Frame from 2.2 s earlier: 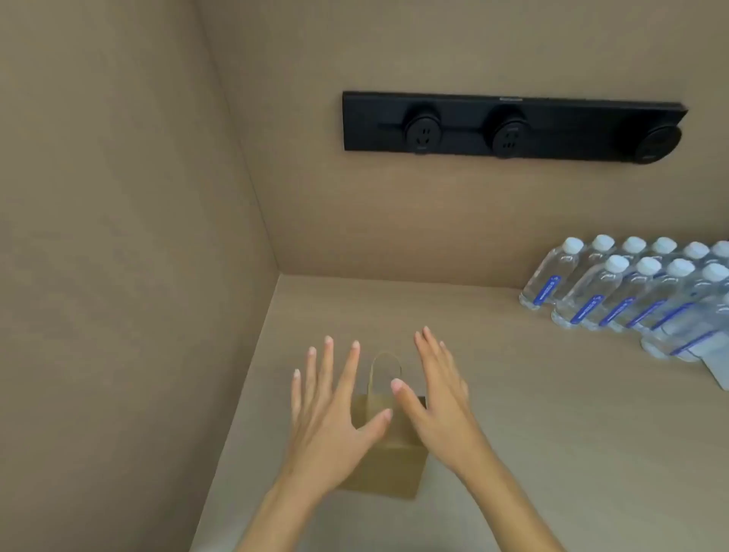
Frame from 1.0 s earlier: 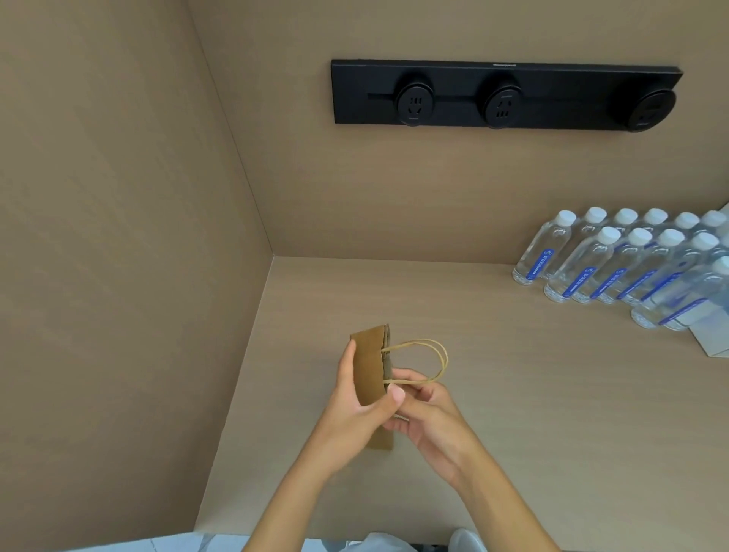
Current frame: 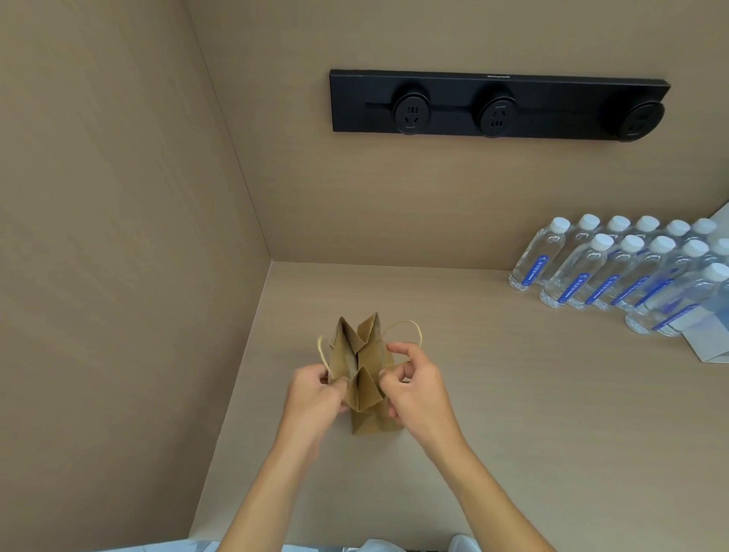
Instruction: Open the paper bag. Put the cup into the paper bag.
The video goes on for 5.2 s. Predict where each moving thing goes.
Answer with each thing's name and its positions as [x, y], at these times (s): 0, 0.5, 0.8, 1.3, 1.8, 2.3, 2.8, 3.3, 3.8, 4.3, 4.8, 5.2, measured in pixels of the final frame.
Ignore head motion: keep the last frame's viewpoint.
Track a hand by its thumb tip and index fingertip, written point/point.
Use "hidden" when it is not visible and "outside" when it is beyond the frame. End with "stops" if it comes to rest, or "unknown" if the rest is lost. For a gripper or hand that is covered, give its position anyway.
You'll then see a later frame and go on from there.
brown paper bag: [364, 376] [378, 381] [386, 393] [393, 401] [389, 406] [394, 404] [411, 399] [414, 397] [410, 398] [406, 393] [413, 398] [410, 389]
white and blue paper cup: hidden [383, 411] [383, 411] [383, 411] [383, 411] [383, 411] [399, 421] [389, 415] [383, 420] [384, 420] [396, 423] [401, 418]
left hand: [345, 385]/[351, 391] [329, 362]/[324, 366] [348, 343]/[351, 339] [355, 371]/[377, 376] [322, 406]/[349, 366] [349, 412]/[363, 358] [359, 414]/[373, 361] [357, 412]/[369, 359] [359, 414]/[375, 359] [353, 410]/[369, 355] [358, 411]/[377, 354] [358, 406]/[381, 352]
right hand: [385, 378]/[384, 347] [426, 438]/[393, 385] [449, 426]/[434, 436] [412, 391]/[416, 400] [455, 410]/[440, 404] [447, 405]/[436, 410] [419, 422]/[416, 412] [407, 429]/[407, 432] [399, 430]/[394, 429] [410, 427]/[404, 422] [430, 421]/[433, 429] [417, 420]/[401, 413]

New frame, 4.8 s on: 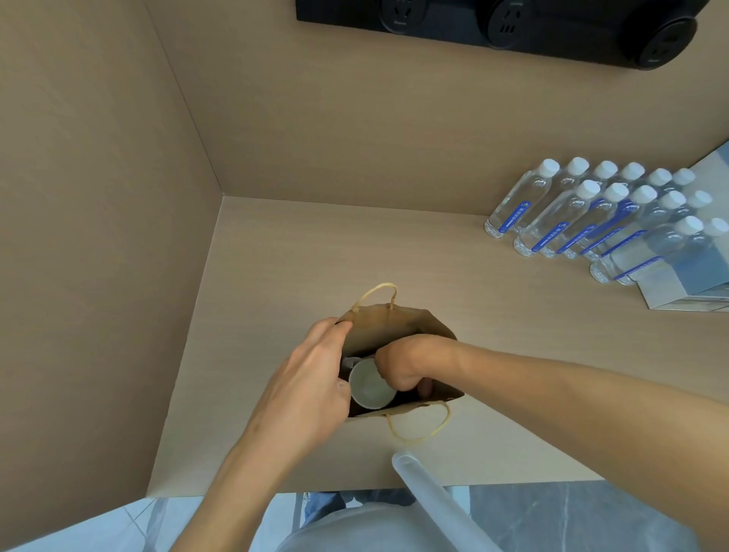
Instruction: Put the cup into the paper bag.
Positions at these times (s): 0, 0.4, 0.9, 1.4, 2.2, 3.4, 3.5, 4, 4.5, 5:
brown paper bag: [393, 362] [389, 352] [389, 346] [384, 350] [392, 352] [403, 357] [404, 355] [402, 363] [409, 362] [399, 350]
white and blue paper cup: [371, 384] [376, 378] [382, 376] [362, 387] [391, 377] [369, 378] [369, 378] [369, 378] [369, 378] [364, 374]
left hand: [329, 374]/[351, 311] [330, 368]/[355, 309] [325, 361]/[353, 303] [316, 361]/[349, 303] [322, 364]/[353, 307] [337, 367]/[371, 310] [339, 369]/[371, 311] [343, 374]/[365, 312] [343, 366]/[378, 309] [346, 357]/[381, 308]
right hand: [404, 376]/[406, 382] [391, 376]/[373, 367] [382, 370]/[368, 366] [368, 382]/[372, 376] [388, 355]/[385, 364] [385, 370]/[387, 375] [390, 365]/[394, 378] [398, 396]/[399, 396] [422, 347]/[432, 343] [387, 374]/[386, 376]

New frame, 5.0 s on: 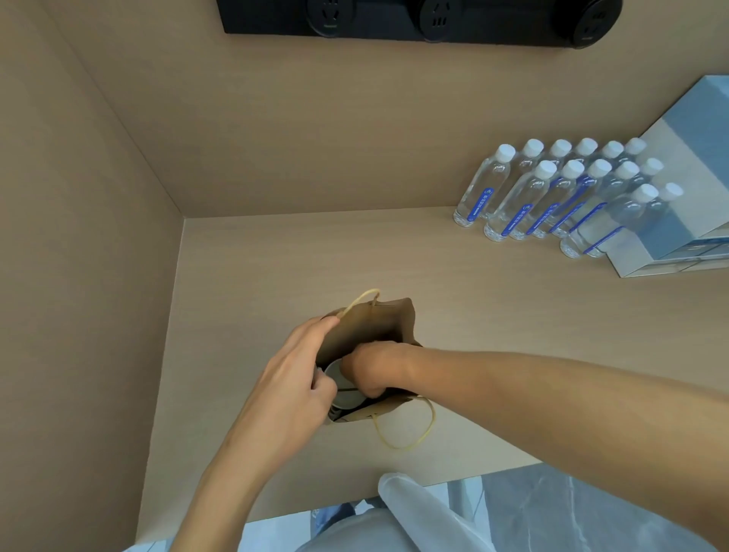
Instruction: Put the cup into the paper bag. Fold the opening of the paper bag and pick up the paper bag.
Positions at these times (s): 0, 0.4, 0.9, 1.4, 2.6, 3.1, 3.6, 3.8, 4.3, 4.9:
brown paper bag: [370, 359] [377, 359] [379, 358] [374, 359] [369, 364] [368, 379] [367, 380] [363, 381] [436, 390] outside
white and blue paper cup: [344, 385] [344, 380] [349, 381] [349, 384] [354, 369] hidden hidden hidden hidden hidden
left hand: [319, 373]/[347, 319] [326, 369]/[352, 317] [335, 357]/[351, 314] [339, 345]/[350, 313] [355, 394]/[330, 368] [311, 369]/[337, 359] [344, 378]/[340, 352] [340, 374]/[336, 366] [405, 371]/[405, 368] outside
right hand: [368, 382]/[368, 383] [376, 383]/[373, 382] [379, 361]/[384, 371] [360, 361]/[371, 376] [404, 373]/[402, 307] [419, 355]/[402, 352] [397, 372]/[400, 338] [397, 367]/[395, 345] [478, 379]/[477, 375] outside

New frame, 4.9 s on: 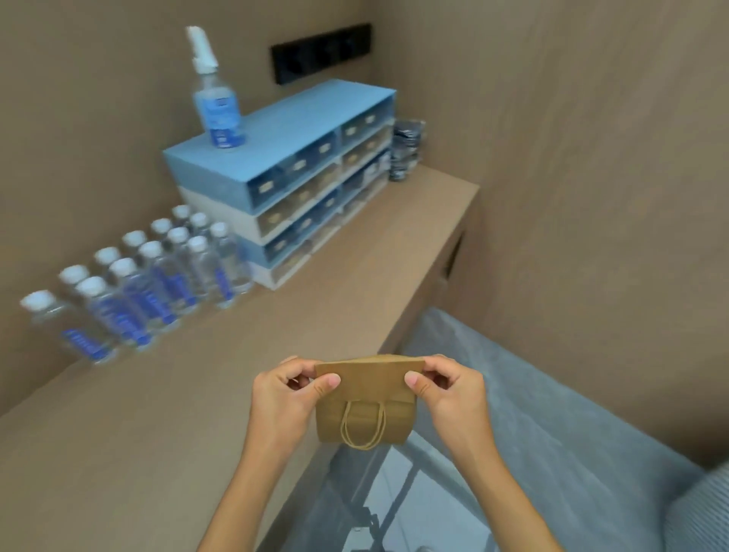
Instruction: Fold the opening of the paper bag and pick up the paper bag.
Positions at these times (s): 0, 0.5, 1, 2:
brown paper bag: [366, 401] [503, 296] [518, 209] [398, 182]
left hand: [338, 380]/[333, 378] [483, 278]/[486, 270] [501, 198]/[502, 192] [387, 186]/[387, 187]
right hand: [406, 378]/[407, 380] [537, 291]/[541, 289] [543, 205]/[545, 203] [399, 176]/[400, 167]

